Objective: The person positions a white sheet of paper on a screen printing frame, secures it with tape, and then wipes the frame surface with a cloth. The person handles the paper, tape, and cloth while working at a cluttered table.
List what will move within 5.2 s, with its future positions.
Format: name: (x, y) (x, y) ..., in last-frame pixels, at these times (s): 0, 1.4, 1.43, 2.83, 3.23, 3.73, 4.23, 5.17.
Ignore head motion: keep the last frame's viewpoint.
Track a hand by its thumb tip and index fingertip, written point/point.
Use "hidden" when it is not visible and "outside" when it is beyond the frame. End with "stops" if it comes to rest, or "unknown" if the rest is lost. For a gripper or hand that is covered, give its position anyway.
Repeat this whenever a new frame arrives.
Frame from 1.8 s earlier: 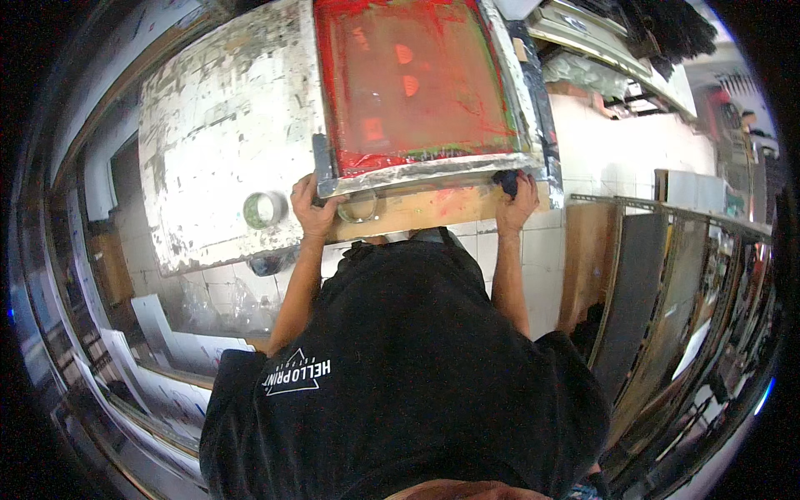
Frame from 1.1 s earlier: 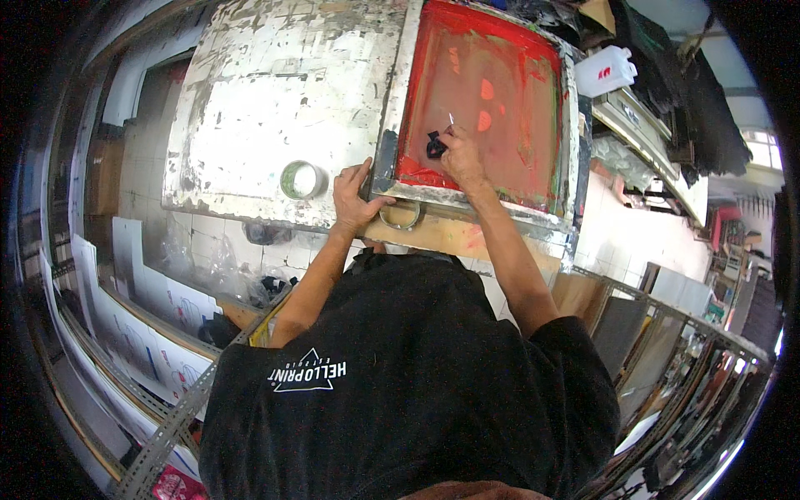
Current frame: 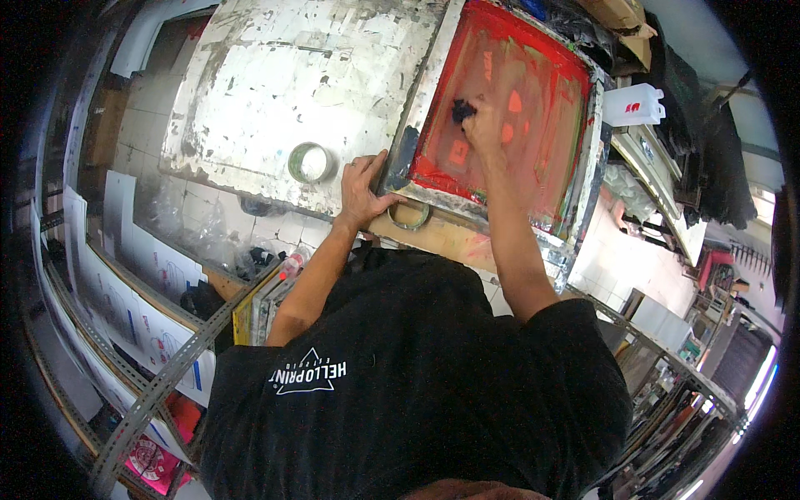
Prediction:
dark cloth rag: (462, 111) (470, 152) (480, 160) (528, 243) stops
left hand: (407, 202)/(385, 152) (391, 182)/(376, 147) (390, 182)/(376, 147) (371, 177)/(353, 147) (365, 174)/(345, 146) (365, 174)/(343, 147) (389, 183)/(368, 146) (381, 182)/(361, 146)
right hand: (466, 115)/(464, 109) (472, 164)/(465, 146) (483, 170)/(479, 153) (521, 241)/(541, 242) (519, 244)/(537, 244) (520, 243)/(534, 244) (530, 240)/(544, 242) (528, 241)/(540, 241)

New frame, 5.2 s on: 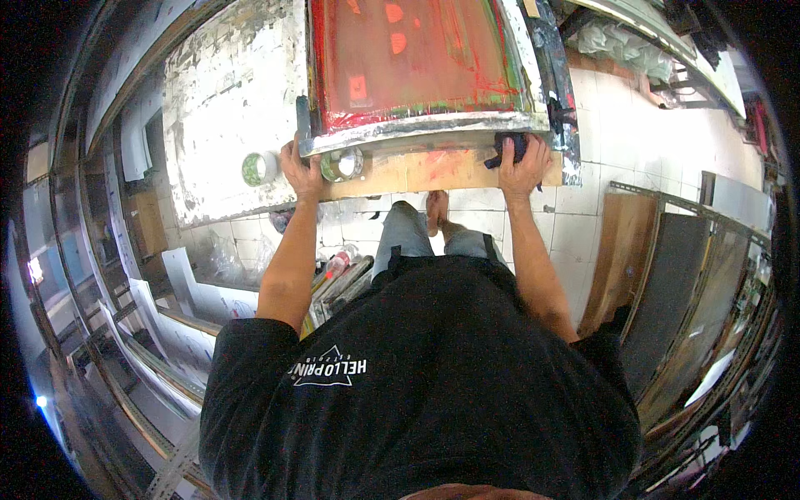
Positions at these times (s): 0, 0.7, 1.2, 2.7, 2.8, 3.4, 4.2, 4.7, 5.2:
white paper sheet with printed side: hidden hidden hidden (330, 127) (329, 124) (358, 93) (325, 129) (325, 127) (339, 111)
left hand: (321, 152)/(297, 132) (328, 150)/(299, 132) (331, 151)/(301, 131) (439, 304)/(423, 310) (443, 307)/(427, 311) (435, 295)/(425, 300) stops
right hand: (506, 140)/(525, 135) (508, 140)/(532, 134) (530, 141)/(544, 136) (368, 159)/(368, 145) (370, 148)/(371, 137) (378, 94)/(371, 81) (377, 162)/(368, 145) (376, 155)/(367, 140) (376, 123)/(377, 113)

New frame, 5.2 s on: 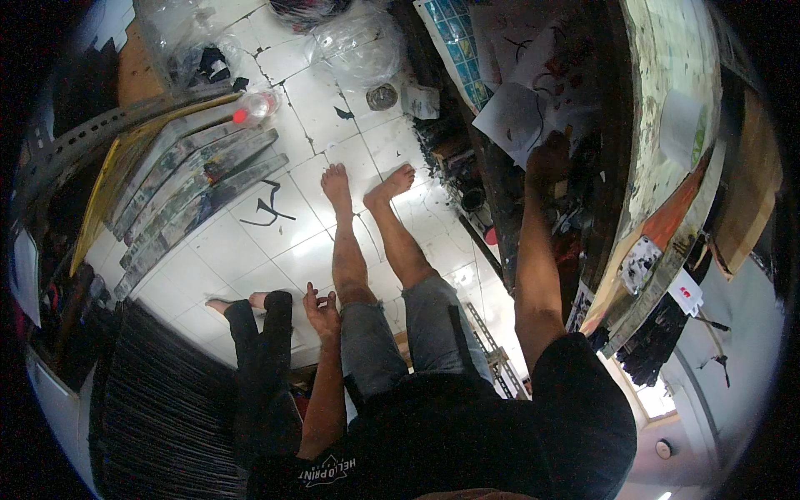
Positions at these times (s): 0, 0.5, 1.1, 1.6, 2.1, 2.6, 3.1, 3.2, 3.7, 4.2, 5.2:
white paper sheet with printed side: (552, 81) (554, 108) (464, 101) (545, 249) (618, 282) (663, 258) (661, 237) (661, 231) (641, 198) (658, 208) (659, 197)
left hand: (333, 294)/(309, 281) (336, 289)/(313, 274) (366, 246)/(349, 225) (396, 227)/(409, 209) (680, 223)/(681, 195) (749, 211)/(755, 195) (675, 252)/(694, 234) (662, 257)/(680, 236) (637, 237)/(659, 224) (646, 239)/(665, 222) (639, 245)/(659, 225)
right hand: (546, 139)/(552, 135) (517, 160)/(523, 139) (457, 220)/(447, 204) (618, 381)/(625, 368) (592, 370)/(600, 353) (618, 334)/(620, 323) (637, 313)/(630, 292) (640, 311)/(633, 289) (636, 328)/(621, 322) (630, 305)/(627, 297) (623, 311)/(627, 295)

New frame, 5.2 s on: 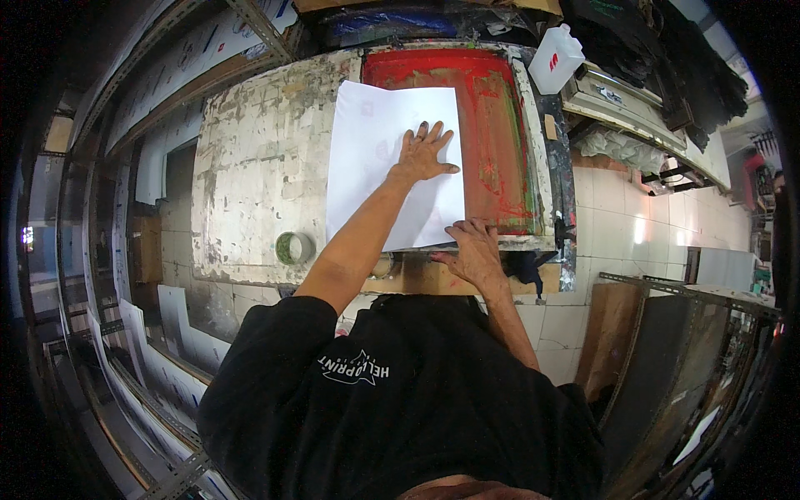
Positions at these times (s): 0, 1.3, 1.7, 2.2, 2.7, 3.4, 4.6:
tape roll with green-patterned core: (295, 247) (295, 247) (295, 247) (295, 247) (295, 247) (299, 242) (431, 271)
left hand: (456, 172)/(449, 132) (450, 159)/(448, 120) (449, 158)/(448, 119) (446, 150)/(447, 122) (294, 235)/(285, 222) (290, 279)/(274, 266) (243, 235)/(243, 236)
right hand: (438, 258)/(451, 232) (424, 231)/(442, 219) (427, 230)/(443, 216) (452, 225)/(464, 207) (445, 216)/(451, 195) (314, 256)/(308, 253) (439, 294)/(452, 259)

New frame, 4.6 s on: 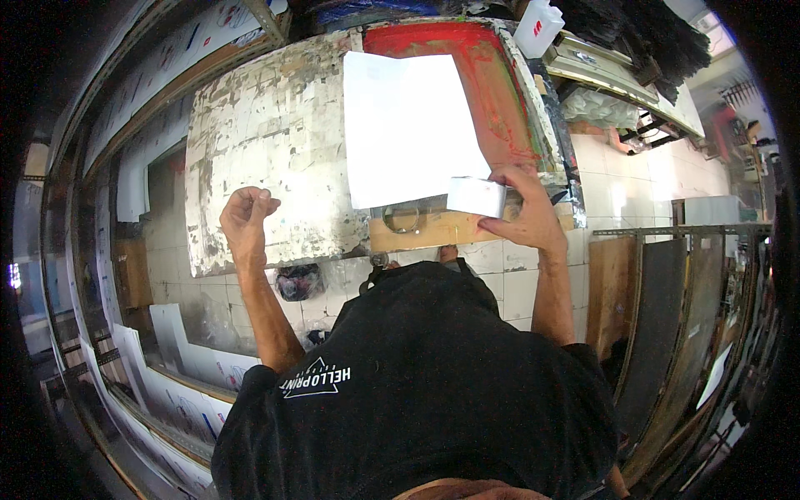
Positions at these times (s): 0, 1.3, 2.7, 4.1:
tape roll with green-patterned core: (476, 197) (415, 343) (306, 237) (306, 237)
strip of clear tape: (360, 200) (267, 479) (231, 383) (464, 103)
left hand: (264, 193)/(263, 196) (135, 459)/(125, 449) (72, 277)/(69, 261) (446, 56)/(443, 51)
right hand: (487, 219)/(495, 183) (423, 440)/(459, 456) (425, 352)/(409, 329) (481, 170)/(489, 149)

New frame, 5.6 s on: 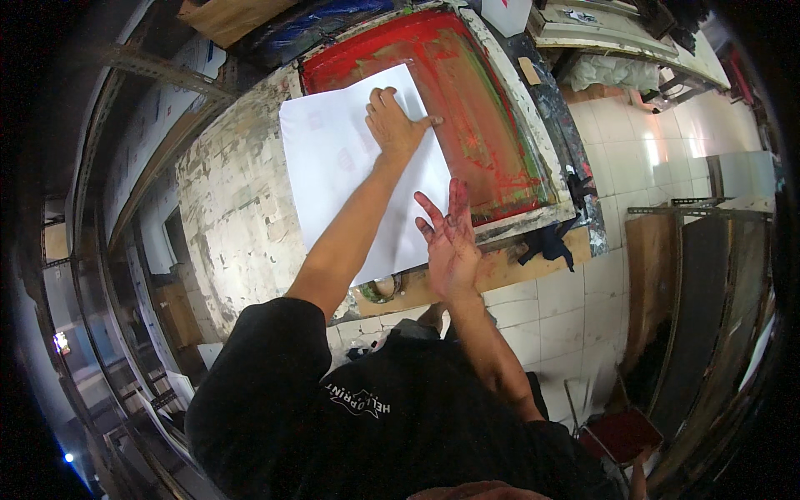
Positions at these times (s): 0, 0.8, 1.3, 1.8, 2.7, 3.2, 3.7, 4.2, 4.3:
dark cloth rag: (548, 244) (548, 244) (540, 236) (579, 239) (404, 83) (410, 87) (455, 203) (601, 217) (588, 232)
left hand: (438, 120)/(393, 92) (457, 173)/(410, 129) (460, 210)/(430, 146) (291, 274)/(256, 253) (379, 283)/(340, 261) (372, 278)/(337, 260) (373, 276)/(335, 257) (358, 287)/(312, 263) (351, 292)/(308, 272)
right hand: (451, 223)/(462, 180) (475, 240)/(473, 215) (530, 235)/(562, 215) (579, 242)/(591, 226) (417, 81)/(416, 75) (424, 88)/(419, 80) (471, 197)/(464, 189) (595, 218)/(605, 205) (581, 232)/(592, 218)

